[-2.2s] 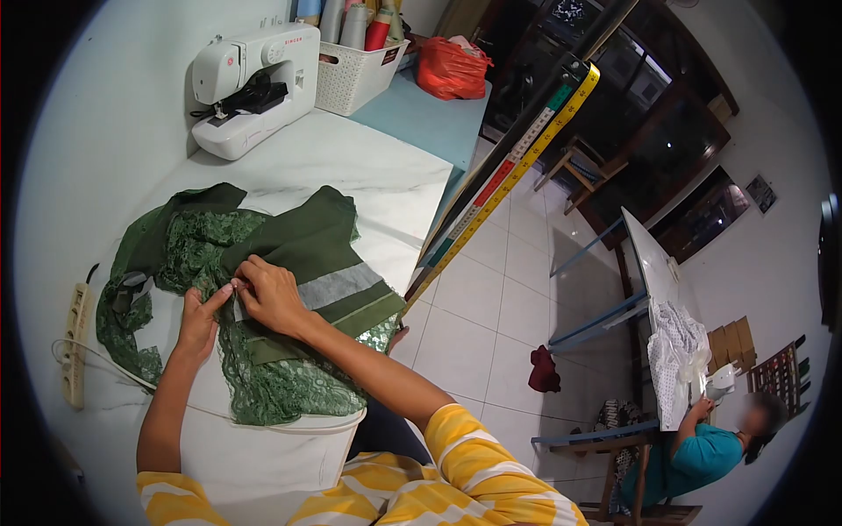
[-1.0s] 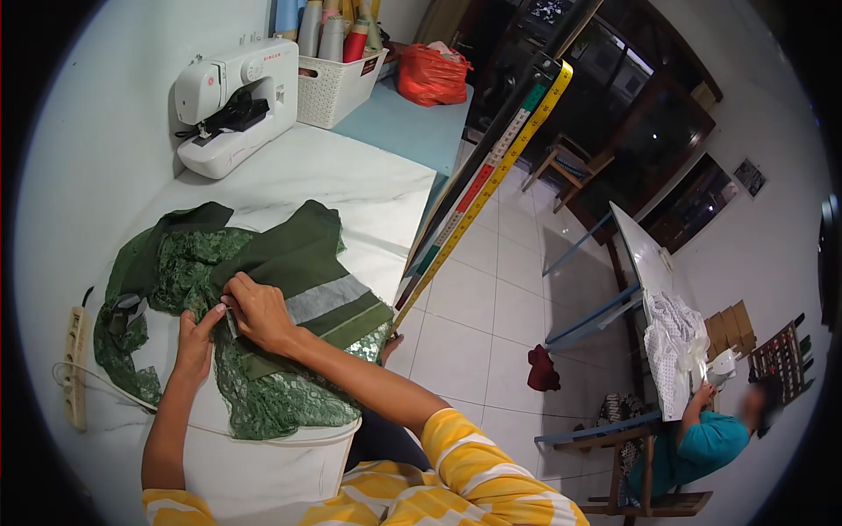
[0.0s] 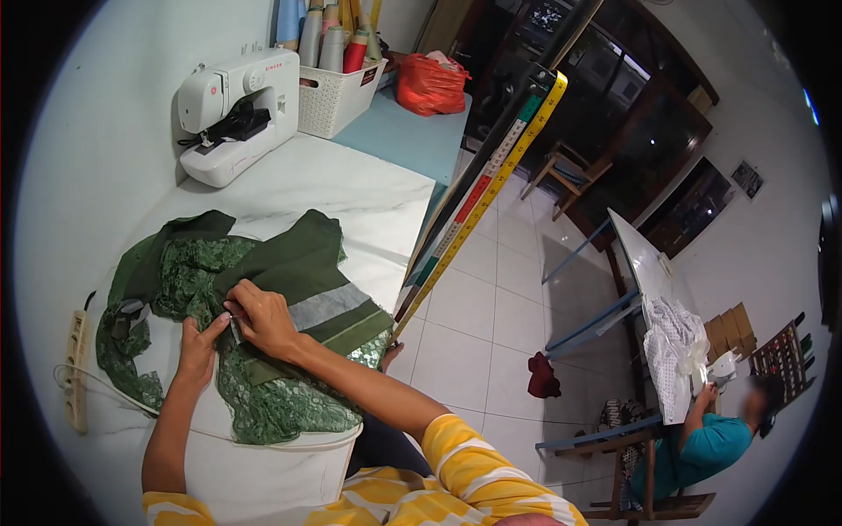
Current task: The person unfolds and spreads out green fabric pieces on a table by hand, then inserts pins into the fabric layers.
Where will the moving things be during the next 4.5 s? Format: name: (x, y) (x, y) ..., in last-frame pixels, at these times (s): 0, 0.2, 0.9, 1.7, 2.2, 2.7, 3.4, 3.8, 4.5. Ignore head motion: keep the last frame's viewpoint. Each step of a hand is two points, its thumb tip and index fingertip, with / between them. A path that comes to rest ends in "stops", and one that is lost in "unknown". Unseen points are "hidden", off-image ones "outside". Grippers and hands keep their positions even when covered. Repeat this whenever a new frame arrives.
left hand: (223, 319)/(214, 312) (221, 317)/(212, 309) (222, 322)/(222, 309) (198, 320)/(199, 301) (200, 312)/(207, 307) (221, 320)/(219, 305) (222, 317)/(216, 310) (218, 316)/(212, 315) (216, 321)/(210, 315)

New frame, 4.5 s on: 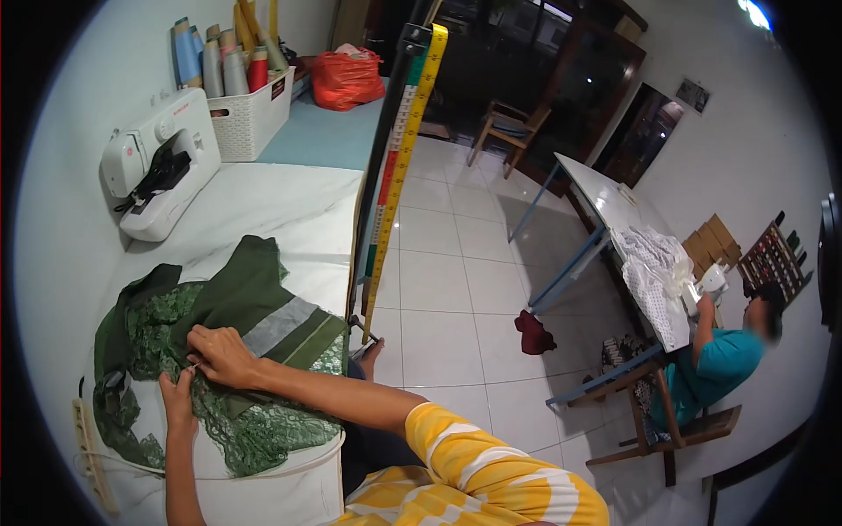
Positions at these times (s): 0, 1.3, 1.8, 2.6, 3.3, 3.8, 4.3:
green lace and fabric garment: (214, 338) (190, 372) (190, 367) (184, 371) (188, 369) (209, 346) (210, 345)
small red-handled seam ripper: (195, 363) (187, 351) (216, 353) (210, 359) (217, 357) (217, 366) (212, 367)
left hand: (187, 369)/(182, 365) (181, 359)/(184, 365) (191, 365)/(194, 366) (188, 367)/(190, 361) (191, 368)/(194, 361) (201, 383)/(196, 361) unknown
right hand: (196, 354)/(200, 347) (191, 356)/(196, 358) (208, 364)/(214, 361) (201, 371)/(206, 363) (212, 369)/(214, 372) (216, 369)/(212, 353) (218, 373)/(215, 363)

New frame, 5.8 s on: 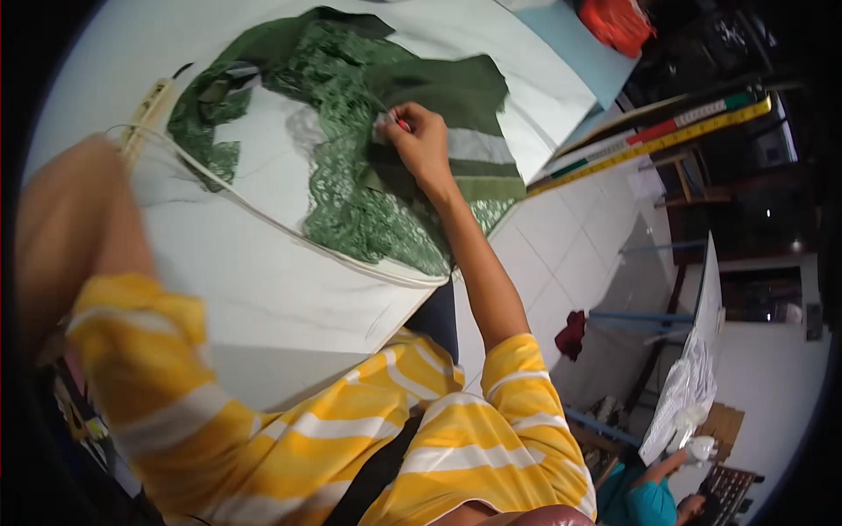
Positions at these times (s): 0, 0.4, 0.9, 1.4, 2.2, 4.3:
green lace and fabric garment: (362, 125) (359, 122) (366, 119) (369, 111) (374, 110) (368, 121)
small red-handled seam ripper: (400, 122) (402, 123) (398, 124) (410, 119) (427, 124) (453, 188)
left hand: (202, 483)/(224, 505) (243, 480)/(276, 507) (281, 453)/(317, 503) (256, 495)/(313, 498) (380, 146)/(376, 131) (363, 196)/(361, 191)
right hand: (384, 128)/(386, 125) (386, 128)/(388, 125) (388, 130)/(390, 128) (392, 124)/(394, 124) (413, 127)/(414, 128) (439, 185)/(440, 186)

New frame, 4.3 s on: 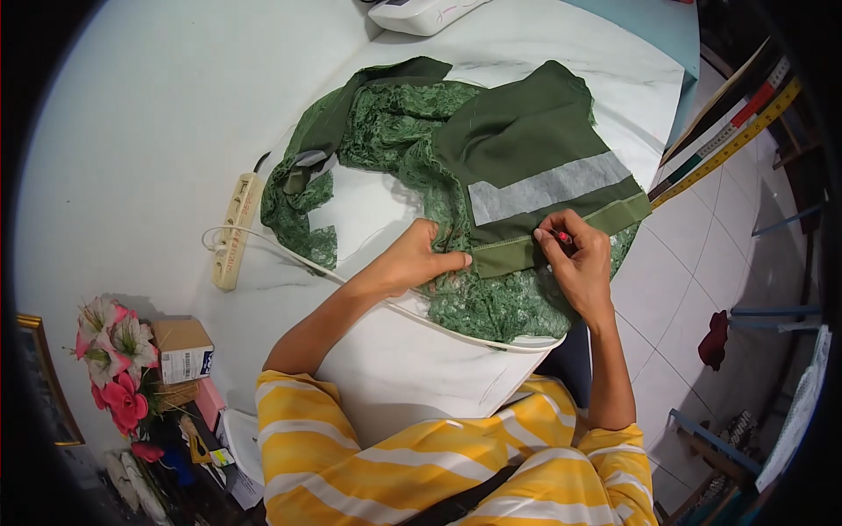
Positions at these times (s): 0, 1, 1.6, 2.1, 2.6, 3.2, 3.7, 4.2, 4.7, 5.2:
small red-handled seam ripper: (562, 237) (503, 246) (548, 232) (545, 234) (541, 229) (529, 222) (520, 216) (525, 218) (528, 217) (494, 238)
left hand: (470, 264)/(467, 258) (465, 230)/(462, 228) (476, 246)/(473, 247) (472, 249)/(469, 250) (472, 248)/(467, 247) (470, 242)/(467, 233) (461, 250)/(462, 235) (460, 250)/(462, 224) (458, 246)/(460, 220) (458, 246)/(462, 217)
right hand: (545, 237)/(547, 238) (485, 254)/(498, 254) (536, 233)/(543, 238) (534, 239)/(542, 241) (534, 236)/(541, 238) (455, 302)/(452, 290) (518, 222)/(519, 209) (521, 219)/(525, 212) (524, 217)/(529, 213) (500, 247)/(500, 236)

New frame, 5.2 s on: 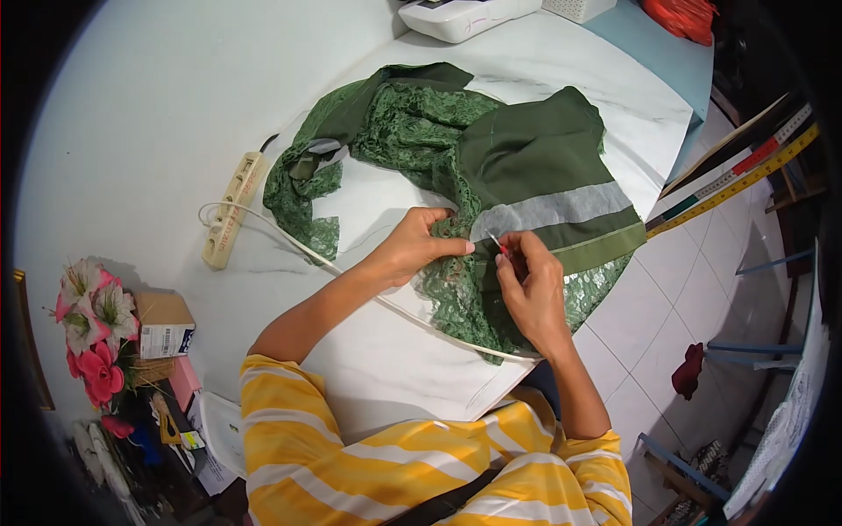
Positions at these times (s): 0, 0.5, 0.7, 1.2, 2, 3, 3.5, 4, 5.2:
small red-handled seam ripper: (503, 249) (497, 254) (492, 259) (488, 261) (486, 261) (493, 255) (498, 239) (502, 223) (502, 222)
left hand: (465, 251)/(472, 224) (466, 249)/(470, 226) (466, 247)/(470, 224) (464, 252)/(470, 225) (465, 253)/(471, 225) (465, 242)/(471, 219) (464, 220)/(471, 209) (457, 217)/(463, 200) (465, 222)/(472, 215)
right hand: (508, 258)/(508, 247) (502, 268)/(503, 261) (498, 273)/(499, 267) (496, 274)/(497, 268) (494, 275)/(495, 268) (498, 265)/(502, 257) (526, 272)/(535, 265) (497, 241)/(512, 240) (481, 232)/(491, 228)

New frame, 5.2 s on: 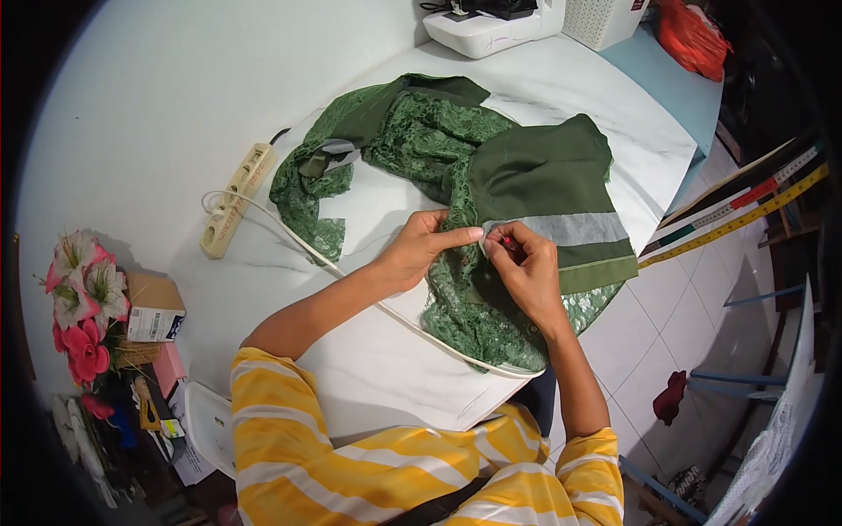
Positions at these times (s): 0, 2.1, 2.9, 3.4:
small red-handled seam ripper: (507, 241) (498, 250) (500, 254) (490, 253)
right hand: (485, 248)/(495, 245) (502, 260)/(500, 250) (498, 263)/(499, 258) (496, 264)/(494, 256)

